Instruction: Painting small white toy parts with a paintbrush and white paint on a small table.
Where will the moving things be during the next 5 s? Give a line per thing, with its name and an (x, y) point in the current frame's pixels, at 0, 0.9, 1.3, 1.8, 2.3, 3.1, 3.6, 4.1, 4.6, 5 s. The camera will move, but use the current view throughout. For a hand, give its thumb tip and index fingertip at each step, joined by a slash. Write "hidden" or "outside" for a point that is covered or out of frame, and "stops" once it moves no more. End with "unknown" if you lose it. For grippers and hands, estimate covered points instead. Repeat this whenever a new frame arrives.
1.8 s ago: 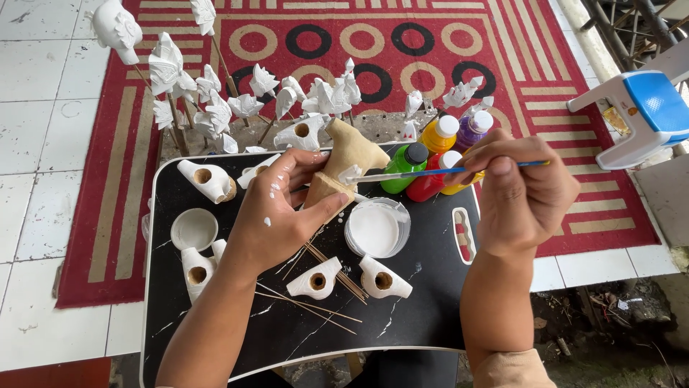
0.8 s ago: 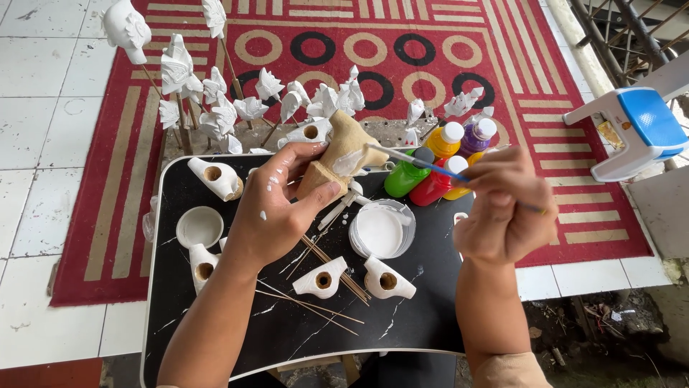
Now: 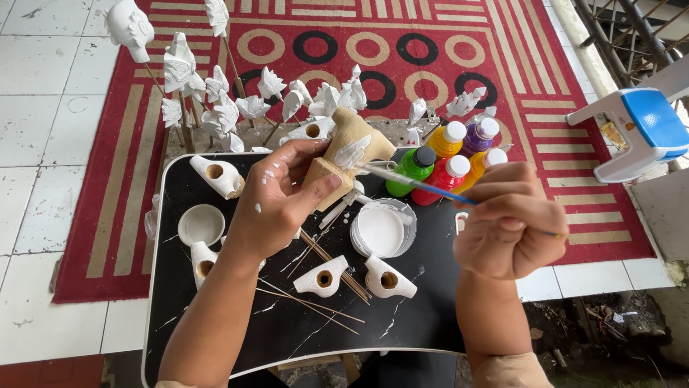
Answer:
tan wooden toy torso: (347, 154) (348, 158) (347, 160) (349, 161) (347, 161) (339, 151) (331, 148) (337, 150) stops
blue-handled paintbrush: (458, 198) (467, 193) (464, 193) (465, 198) (477, 181) (470, 161) (459, 151) stops
left hand: (335, 180)/(331, 148) (327, 178)/(332, 152) (326, 180)/(332, 153) (325, 178)/(335, 154) (325, 178)/(334, 154) (315, 174)/(319, 141) (312, 170)/(315, 137) (318, 175)/(319, 144) stops
right hand: (517, 221)/(481, 213) (536, 209)/(502, 208) (532, 209)/(500, 206) (531, 217)/(490, 216) (544, 195)/(512, 191) (533, 167)/(506, 163) (521, 152)/(495, 152) (520, 159)/(497, 157) (515, 159)/(496, 157) (513, 153)/(485, 153)

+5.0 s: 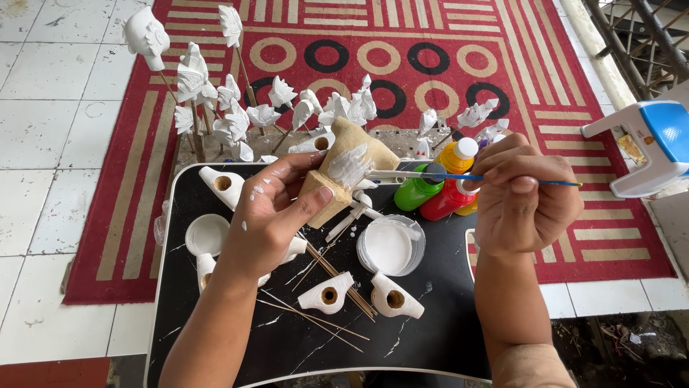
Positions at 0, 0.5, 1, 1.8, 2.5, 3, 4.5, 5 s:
blue-handled paintbrush: (472, 178) (461, 185) (465, 195) (441, 203) (440, 197) (472, 180) (466, 190) (472, 198)
left hand: (325, 193)/(326, 160) (324, 193)/(327, 159) (328, 193)/(327, 155) (337, 196)/(332, 159) (345, 196)/(332, 155) (342, 199)/(332, 159) (334, 200)/(336, 168) (326, 198)/(329, 160)
right hand: (528, 180)/(497, 177) (519, 192)/(493, 187) (528, 212)/(494, 205) (497, 217)/(466, 213) (493, 217)/(462, 209) (537, 197)/(508, 191) (553, 193)/(506, 195) (545, 207)/(506, 205)

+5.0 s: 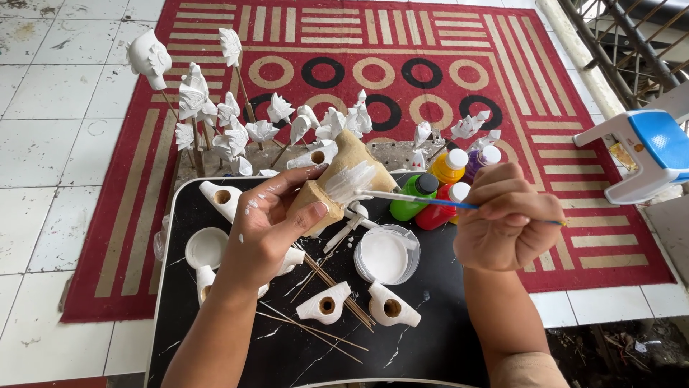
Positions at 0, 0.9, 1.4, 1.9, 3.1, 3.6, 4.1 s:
blue-handled paintbrush: (458, 205) (457, 213) (434, 239) (439, 222) (446, 208) (439, 217) (421, 225)
left hand: (319, 207)/(322, 171) (321, 206)/(322, 169) (317, 198)/(323, 172) (315, 192)/(327, 169) (318, 192)/(328, 172) (323, 197)/(332, 175) (316, 193)/(326, 172)
right hand: (524, 211)/(490, 210) (517, 226)/(481, 223) (491, 278)/(449, 265) (502, 253)/(460, 240) (515, 235)/(472, 223) (510, 248)/(465, 234) (481, 263)/(441, 246)

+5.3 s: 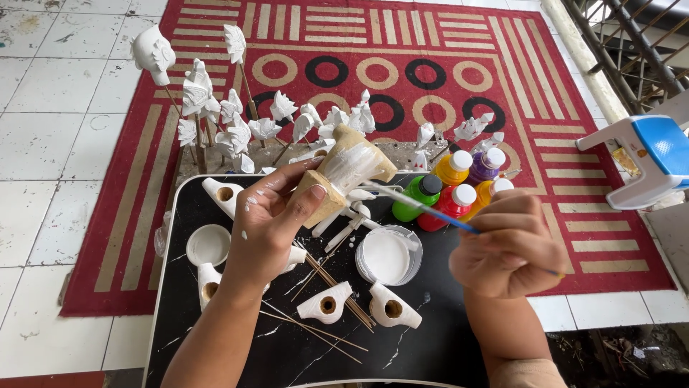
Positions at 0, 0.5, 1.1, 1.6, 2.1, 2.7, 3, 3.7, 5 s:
blue-handled paintbrush: (459, 224) (448, 219) (480, 202) (496, 189) (497, 176) (494, 162) (487, 156) (490, 163) (488, 182)
left hand: (320, 192)/(323, 160) (322, 195)/(322, 160) (325, 194)/(324, 161) (330, 200)/(329, 163) (328, 203)/(329, 165) (327, 205)/(328, 168) (324, 205)/(328, 168) (327, 209)/(330, 172) (321, 209)/(318, 170)
right hand: (515, 262)/(481, 244) (501, 249)/(464, 234) (535, 233)/(506, 220) (561, 198)/(539, 198) (575, 184)/(549, 184) (568, 157)/(549, 161) (550, 139)/(531, 150) (559, 151)/(536, 158) (528, 158)/(509, 173)

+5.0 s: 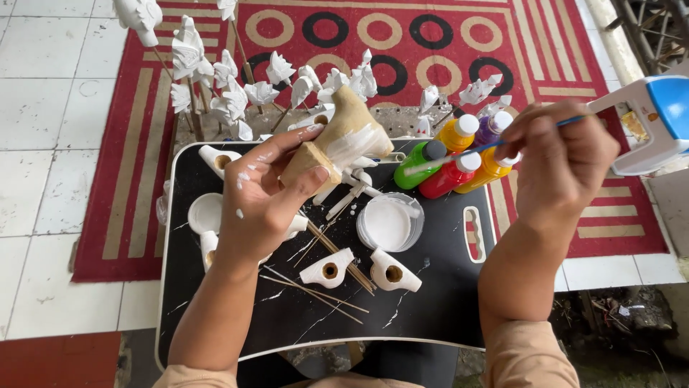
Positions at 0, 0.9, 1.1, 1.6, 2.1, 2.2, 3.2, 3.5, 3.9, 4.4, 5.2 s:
tan wooden toy torso: (338, 145) (342, 134) (344, 137) (348, 142) (353, 144) (351, 141) (350, 136) (350, 134) (351, 136) (345, 132) (346, 132)
blue-handled paintbrush: (495, 144) (416, 192) (427, 179) (501, 143) (484, 134) (492, 124) (480, 179) (455, 209) (482, 174) (501, 171) (495, 169)
left hand: (323, 172)/(319, 133) (331, 166)/(319, 131) (330, 163)/(321, 130) (334, 167)/(311, 130) (338, 170)/(316, 134) (336, 170)/(311, 134) (335, 167)/(307, 132) (333, 166)/(305, 130) (331, 169)/(306, 133) (321, 165)/(293, 128) (323, 165)/(294, 128)
right hand: (538, 117)/(518, 134) (395, 197)/(390, 195) (416, 181)/(410, 190) (557, 114)/(532, 122) (556, 116)/(526, 128) (561, 107)/(535, 115) (532, 207)/(506, 199) (499, 246)/(476, 232) (554, 191)/(522, 186) (566, 195)/(545, 187) (559, 192)/(538, 185)

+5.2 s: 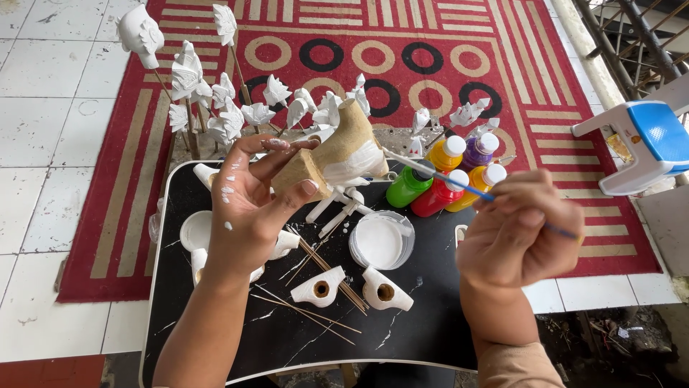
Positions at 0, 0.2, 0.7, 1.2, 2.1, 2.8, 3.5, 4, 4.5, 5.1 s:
blue-handled paintbrush: (477, 193) (465, 223) (485, 203) (446, 243) (433, 225) (455, 224) (434, 231) (418, 241) (427, 238) (483, 180)
left hand: (312, 188)/(284, 152) (316, 187)/(288, 151) (311, 187)/(286, 150) (327, 192)/(289, 153) (325, 191)/(289, 158) (332, 194)/(292, 157) (334, 193)/(293, 158) (337, 193)/(296, 157) (334, 193)/(295, 156) (320, 194)/(293, 158)
right hand: (537, 217)/(518, 209) (519, 257)/(479, 245) (547, 236)/(521, 225) (490, 296)/(459, 269) (487, 265)/(448, 249) (506, 266)/(485, 248) (466, 266)/(445, 255) (453, 282)/(435, 266) (467, 276)/(437, 264) (562, 193)/(536, 194)

